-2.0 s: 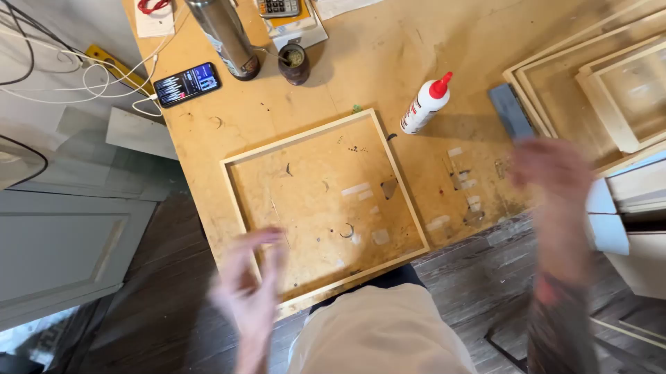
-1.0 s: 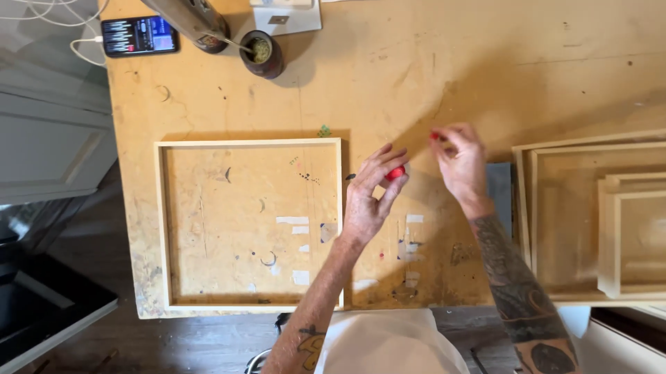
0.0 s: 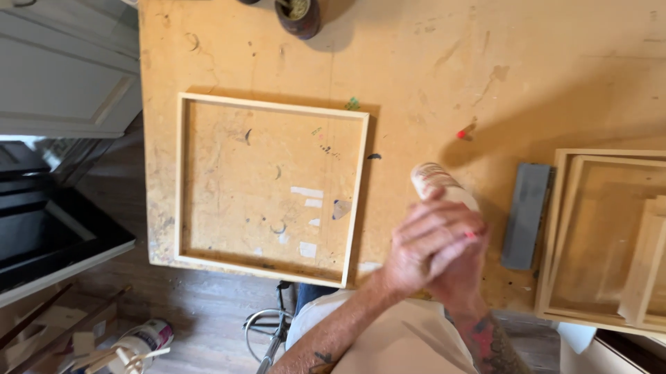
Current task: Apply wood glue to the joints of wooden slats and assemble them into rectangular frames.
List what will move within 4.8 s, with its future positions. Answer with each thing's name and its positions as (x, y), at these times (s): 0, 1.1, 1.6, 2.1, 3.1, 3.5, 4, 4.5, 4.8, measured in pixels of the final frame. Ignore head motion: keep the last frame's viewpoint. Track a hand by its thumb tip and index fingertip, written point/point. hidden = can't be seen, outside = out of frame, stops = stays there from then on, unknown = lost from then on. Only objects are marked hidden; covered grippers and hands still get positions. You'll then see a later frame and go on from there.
white glue bottle with red nozzle: (445, 197) (432, 233) (351, 239) (354, 236) (362, 228) outside outside outside outside
rectangular wooden slat frame: (271, 188) (10, 243) outside outside outside outside outside outside outside
left hand: (470, 242)/(475, 230) outside/(27, 371) outside outside outside outside outside outside outside
right hand: (464, 228)/(436, 230) (460, 239)/(412, 213) (360, 225)/(346, 214) unknown

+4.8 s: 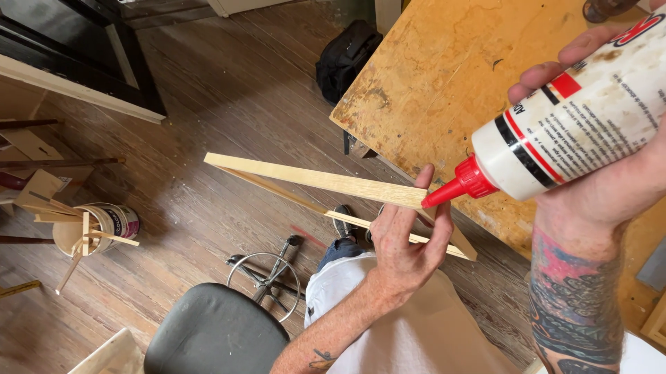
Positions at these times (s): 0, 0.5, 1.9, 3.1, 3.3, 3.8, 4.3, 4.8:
white glue bottle with red nozzle: (578, 123) (576, 116) (590, 108) (636, 139) (637, 132) (645, 129) stops
rectangular wooden slat frame: (325, 192) (316, 189) (319, 189) (354, 191) (357, 186) (367, 188) (351, 196) (338, 194)
left hand: (442, 203)/(432, 182) (440, 198)/(436, 188) (445, 200)/(435, 176) (439, 208)/(432, 186) (445, 207)/(441, 188) (459, 219)/(455, 206) (462, 239)/(456, 230) (462, 245)/(461, 219)
right hand: outside/(612, 40) outside/(607, 39) outside/(631, 29) (619, 137)/(615, 137) (617, 139)/(617, 134) (476, 234)/(467, 180) (452, 260)/(438, 212) (452, 269)/(440, 218)

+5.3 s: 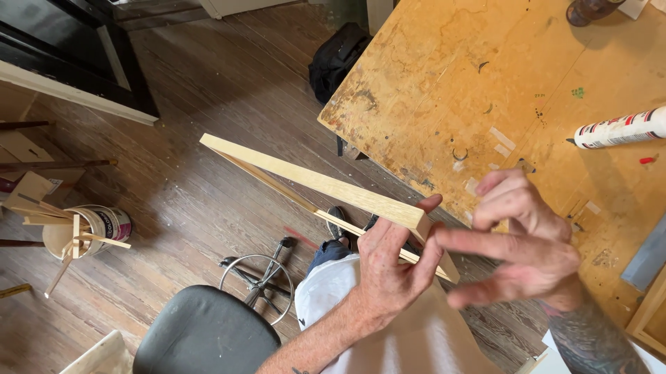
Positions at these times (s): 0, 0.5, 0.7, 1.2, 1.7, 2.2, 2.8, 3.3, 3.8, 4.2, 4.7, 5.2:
rectangular wooden slat frame: (316, 191) (312, 189) (312, 189) (310, 187) (308, 184) (305, 184) (302, 187) (302, 188) (303, 187) (302, 189) (301, 189) (299, 194)
left hand: (435, 234)/(433, 211) (435, 226)/(431, 197) (436, 224)/(433, 196) (435, 222)/(432, 195) (433, 221)/(430, 195) (432, 218)/(427, 210) (431, 220)/(428, 194) (435, 225)/(428, 199) (432, 226)/(429, 220) (433, 223)/(429, 206) (431, 223)/(426, 210) (269, 157)/(259, 139)
right hand: (447, 302)/(444, 238) (425, 304)/(421, 203) (426, 308)/(423, 205) (467, 318)/(441, 219) (439, 303)/(436, 205) (452, 307)/(439, 191) (475, 324)/(478, 217) (433, 331)/(438, 233) (462, 328)/(417, 220) (462, 325)/(480, 210) (478, 325)/(480, 202) (456, 273)/(502, 172)

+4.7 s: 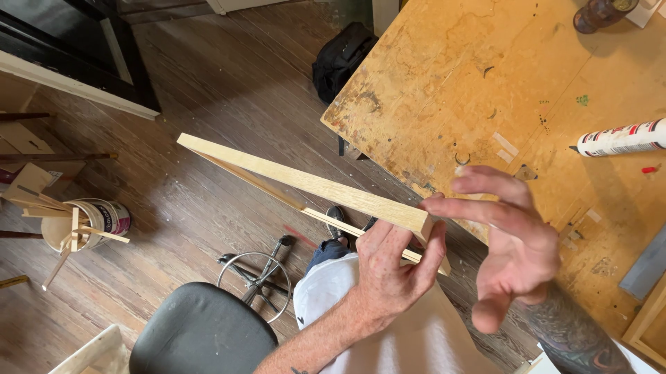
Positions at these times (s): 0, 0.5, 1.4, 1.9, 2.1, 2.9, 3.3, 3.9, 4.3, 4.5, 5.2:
rectangular wooden slat frame: (306, 190) (304, 195) (221, 219) (188, 259) (176, 269) (185, 265) (183, 237) (247, 193) (219, 192) (224, 202) (252, 227)
left hand: (436, 228)/(432, 215) (275, 158)/(265, 139) (228, 227)/(222, 176) (346, 278)/(333, 249) (351, 280)/(335, 257) (360, 270)/(341, 249) (364, 254)/(346, 230) (42, 160)/(67, 124) (9, 168)/(2, 134) (23, 172)/(11, 143) (330, 275)/(302, 271)
right hand: (483, 334)/(488, 210) (460, 278)/(509, 179) (382, 261)/(445, 185) (495, 245)/(442, 227) (500, 251)/(439, 239) (446, 334)/(454, 237) (445, 334)/(489, 246) (426, 254)/(479, 166) (428, 255)/(503, 194) (417, 260)/(503, 201) (399, 252)/(451, 203)

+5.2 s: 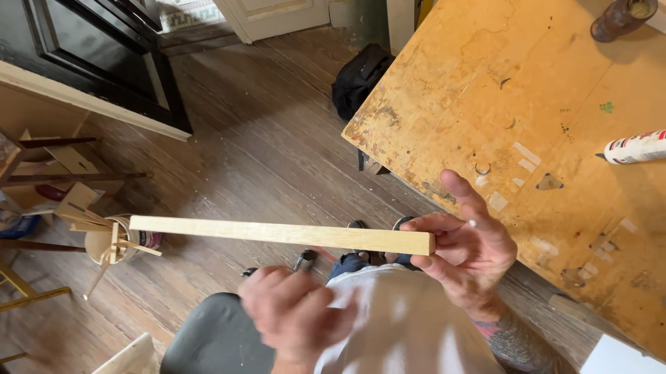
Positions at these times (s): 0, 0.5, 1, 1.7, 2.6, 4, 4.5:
rectangular wooden slat frame: (283, 234) (269, 273) (270, 271) (277, 266) (291, 257) (286, 254) (285, 254)
left hand: (355, 278)/(329, 273) (443, 267)/(422, 225) (445, 269)/(425, 228) (441, 266)/(423, 225) (426, 272)/(418, 229) (423, 267)/(412, 228) (425, 268)/(413, 226)
right hand: (420, 258)/(467, 209) (454, 270)/(472, 233) (456, 272)/(474, 234) (452, 277)/(478, 235) (452, 335)/(509, 272) (477, 344)/(457, 243) (477, 351)/(454, 241)

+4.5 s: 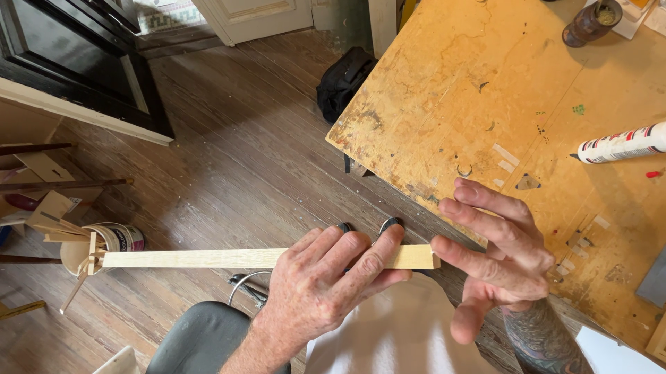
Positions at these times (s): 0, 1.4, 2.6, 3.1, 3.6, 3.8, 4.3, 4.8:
rectangular wooden slat frame: (266, 259) (283, 257) (286, 257) (242, 261) (268, 239) (269, 237) (259, 234) (251, 242)
left hand: (407, 268)/(395, 226) (391, 273)/(385, 230) (371, 264)/(364, 227) (26, 244)/(49, 244) (94, 245)/(105, 213) (74, 283)/(23, 243) (452, 257)/(429, 195) (470, 259)/(436, 203)
right hand: (459, 348)/(435, 240) (515, 367)/(498, 258) (443, 328)/(477, 227) (478, 297)/(575, 193) (457, 262)/(539, 185) (473, 271)/(560, 183) (462, 263)/(550, 168) (492, 358)/(584, 262)

